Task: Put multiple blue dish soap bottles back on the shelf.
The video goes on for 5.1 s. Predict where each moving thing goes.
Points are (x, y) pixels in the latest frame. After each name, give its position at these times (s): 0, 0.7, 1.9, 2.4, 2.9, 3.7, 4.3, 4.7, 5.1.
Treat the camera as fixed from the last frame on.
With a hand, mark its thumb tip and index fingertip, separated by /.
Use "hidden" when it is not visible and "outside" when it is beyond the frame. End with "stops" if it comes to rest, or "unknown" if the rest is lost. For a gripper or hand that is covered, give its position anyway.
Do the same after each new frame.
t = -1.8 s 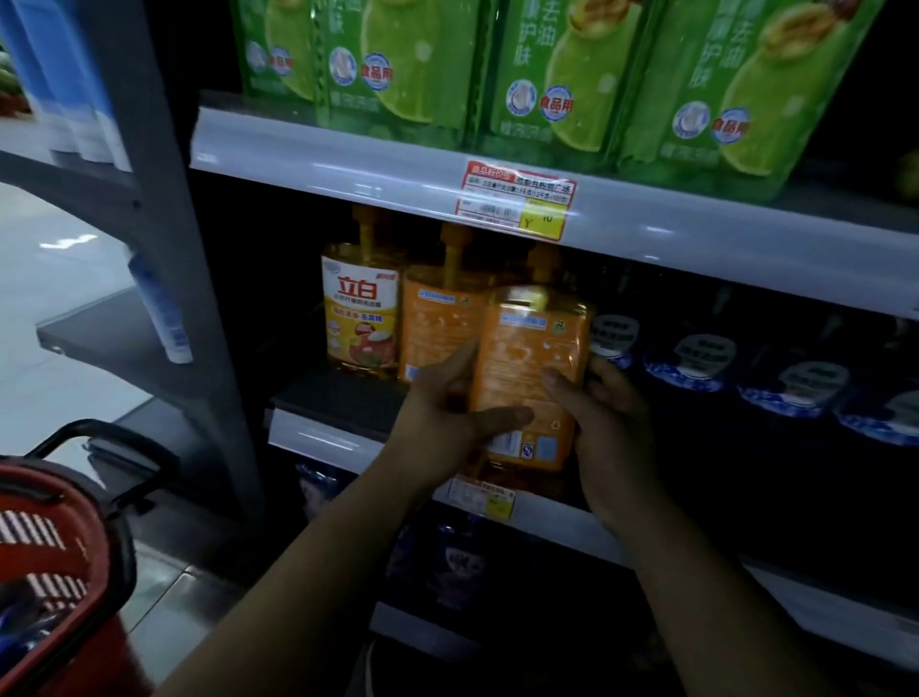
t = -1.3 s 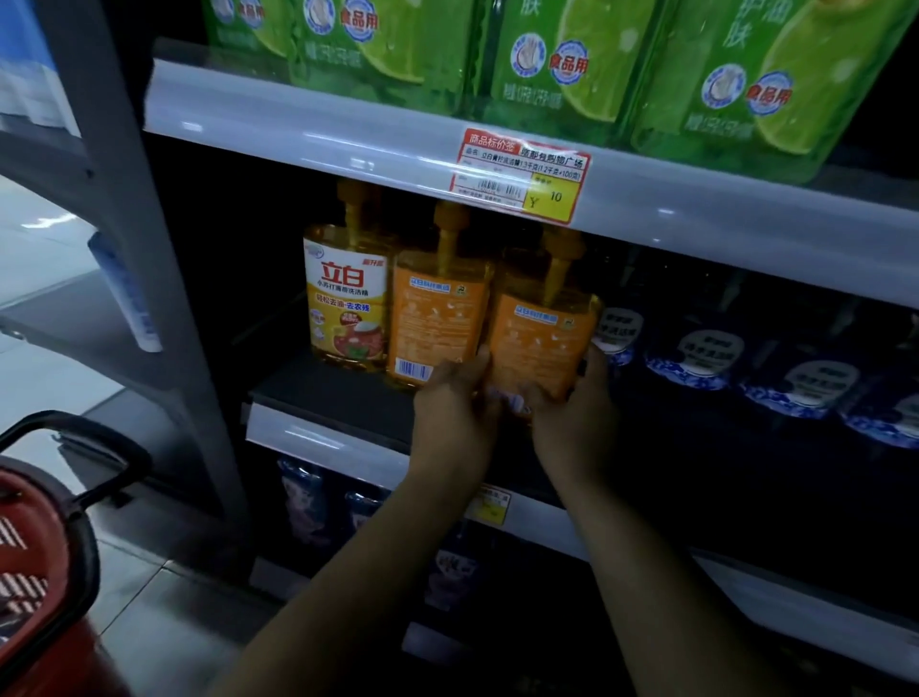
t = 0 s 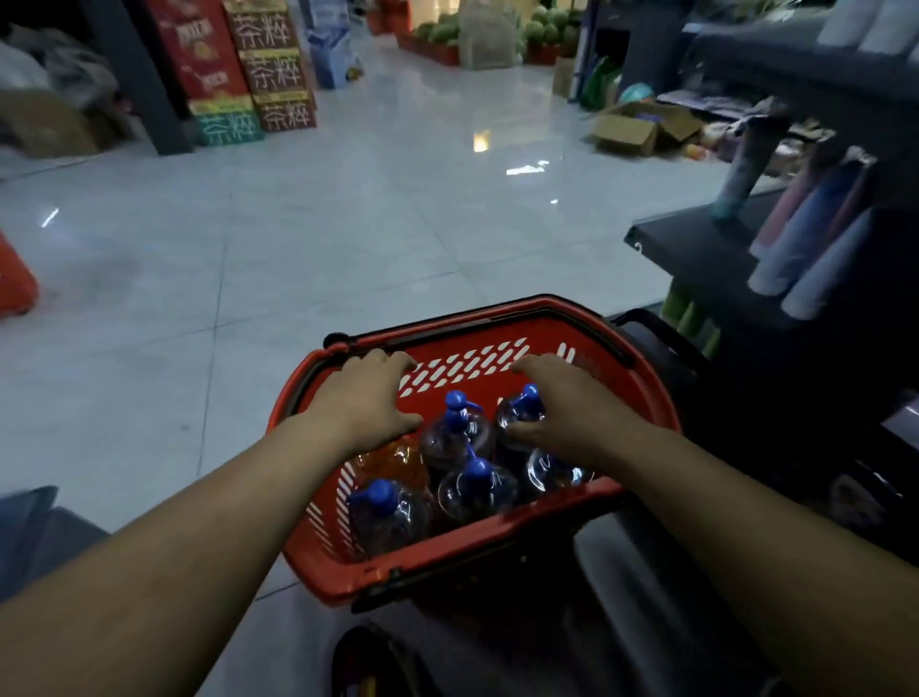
orange dish soap pump bottle: (391, 463) (386, 451) outside outside outside outside stops
left hand: (425, 420)/(414, 359) (394, 444)/(375, 413) outside outside outside (789, 402)/(761, 332) (503, 393)/(493, 343) (482, 426)/(476, 380) (405, 507)/(405, 459)
right hand: (506, 426)/(511, 362) (401, 468)/(406, 440) outside outside outside outside (592, 408)/(583, 345) (590, 444)/(574, 390) (498, 474)/(477, 424)

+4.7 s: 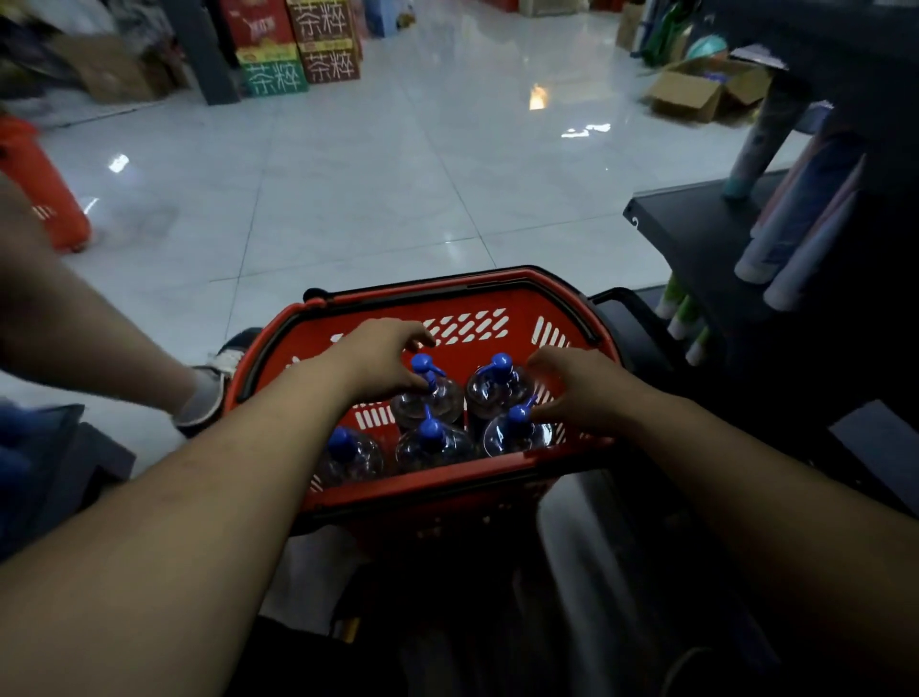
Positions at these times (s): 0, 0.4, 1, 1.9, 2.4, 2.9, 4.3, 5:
blue-label clear dish soap bottle: (349, 460) (349, 460) (354, 447) (477, 284) outside hidden hidden hidden
left hand: (427, 387)/(431, 343) (356, 454)/(366, 412) (366, 420)/(350, 411) outside/(400, 24) outside unknown
right hand: (527, 415)/(525, 362) (438, 434)/(429, 386) (396, 438)/(389, 398) (476, 263)/(476, 223) outside unknown

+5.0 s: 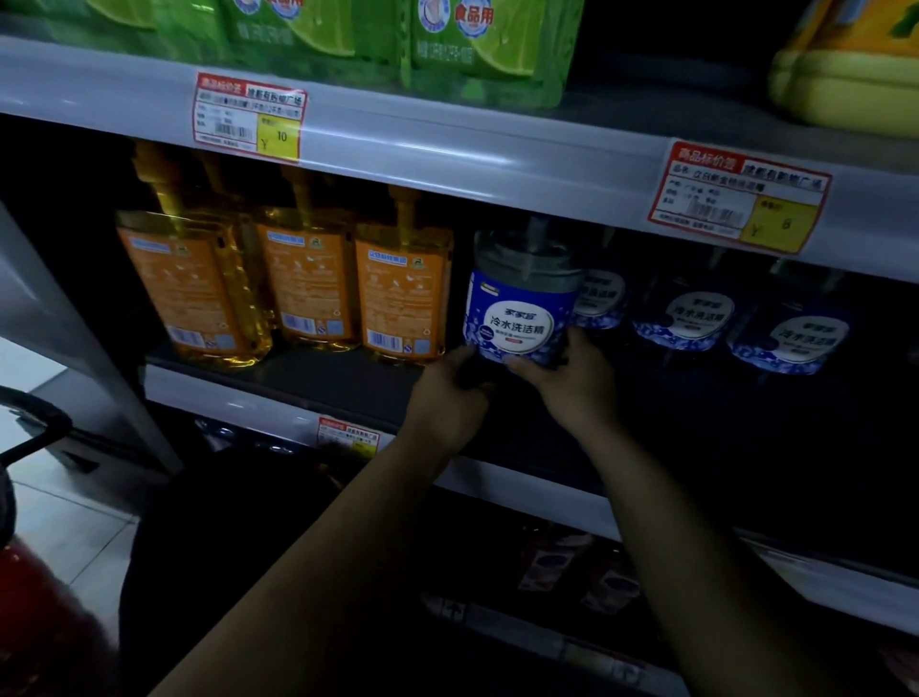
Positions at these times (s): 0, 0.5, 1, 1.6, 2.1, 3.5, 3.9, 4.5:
blue-label clear dish soap bottle: (520, 309) (502, 303) stops
blue-label clear dish soap bottle: hidden hidden hidden hidden outside outside outside (383, 390)
left hand: (489, 387)/(488, 346) (463, 382)/(463, 348) (302, 377)/(270, 311) outside outside outside outside (336, 380)/(348, 359)
right hand: (508, 360)/(543, 327) (499, 365)/(525, 334) (359, 353)/(382, 289) outside outside outside outside (380, 342)/(383, 328)

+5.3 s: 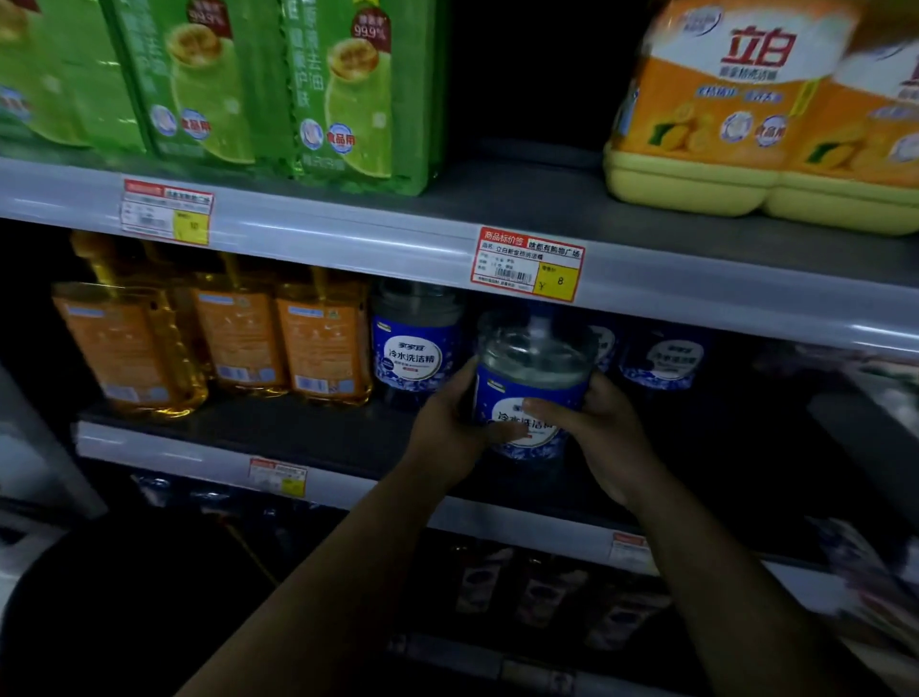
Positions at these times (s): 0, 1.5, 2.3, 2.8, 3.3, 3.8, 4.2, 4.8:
blue-label clear dish soap bottle: (530, 398) (512, 358) stops
left hand: (520, 430)/(497, 363) (155, 437)/(130, 393) outside outside outside outside outside outside
right hand: (532, 403)/(542, 361) (226, 418)/(229, 350) outside outside outside outside outside outside

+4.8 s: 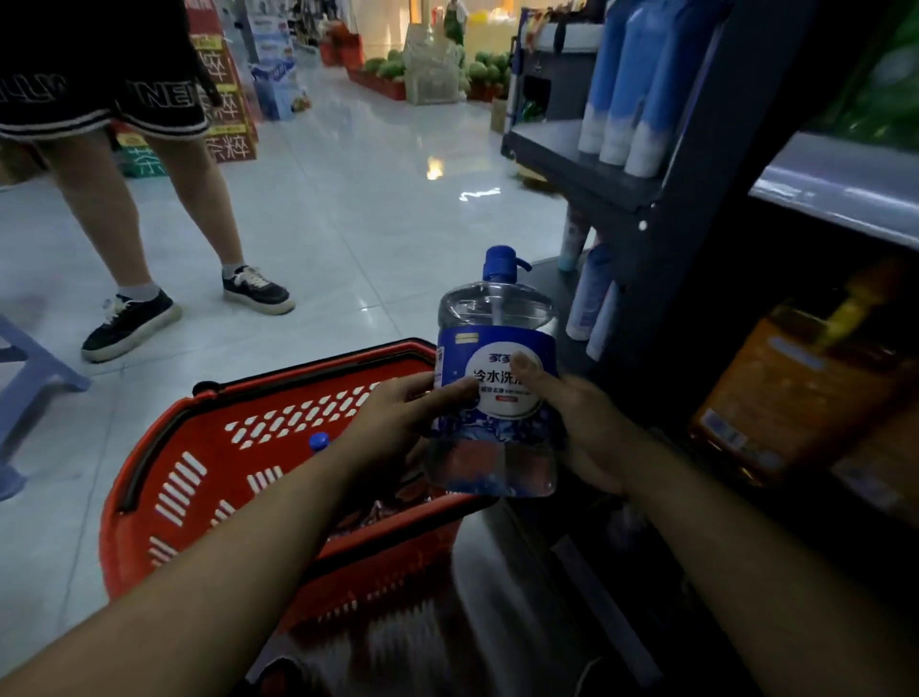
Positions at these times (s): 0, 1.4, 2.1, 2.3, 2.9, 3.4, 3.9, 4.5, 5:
blue-label clear dish soap bottle: (495, 388) outside hidden hidden outside outside stops

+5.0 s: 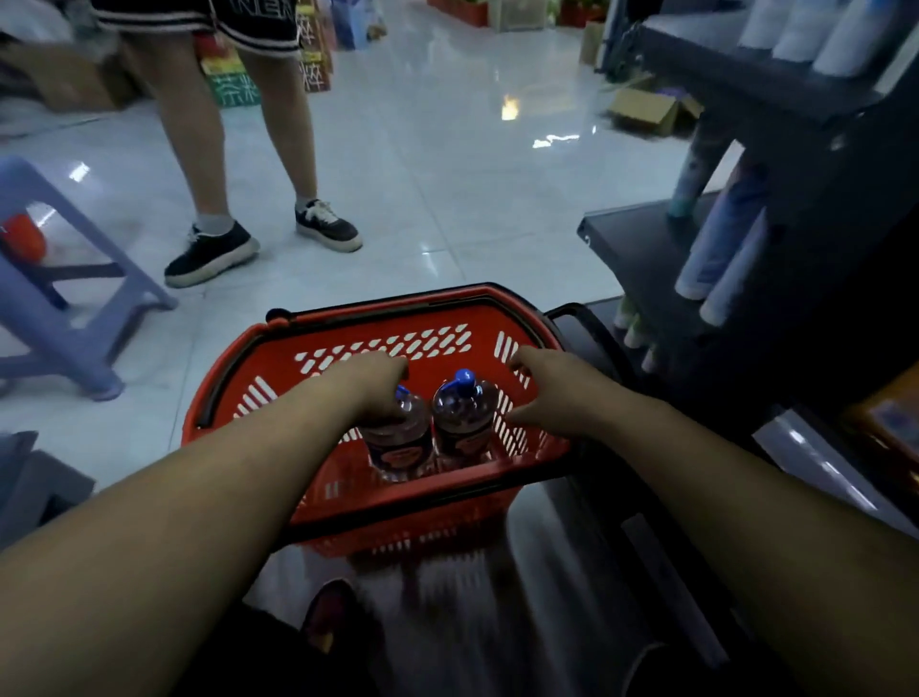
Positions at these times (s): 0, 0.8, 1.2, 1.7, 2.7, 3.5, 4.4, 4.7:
blue-label clear dish soap bottle: (398, 435) (385, 423) (394, 407) (492, 384) hidden hidden hidden hidden
left hand: (407, 406)/(402, 369) (390, 381)/(381, 382) (403, 322)/(377, 320) (477, 195)/(455, 188) outside unknown
right hand: (509, 416)/(508, 361) (453, 420)/(449, 387) (435, 433)/(435, 365) (480, 355)/(472, 310) outside unknown

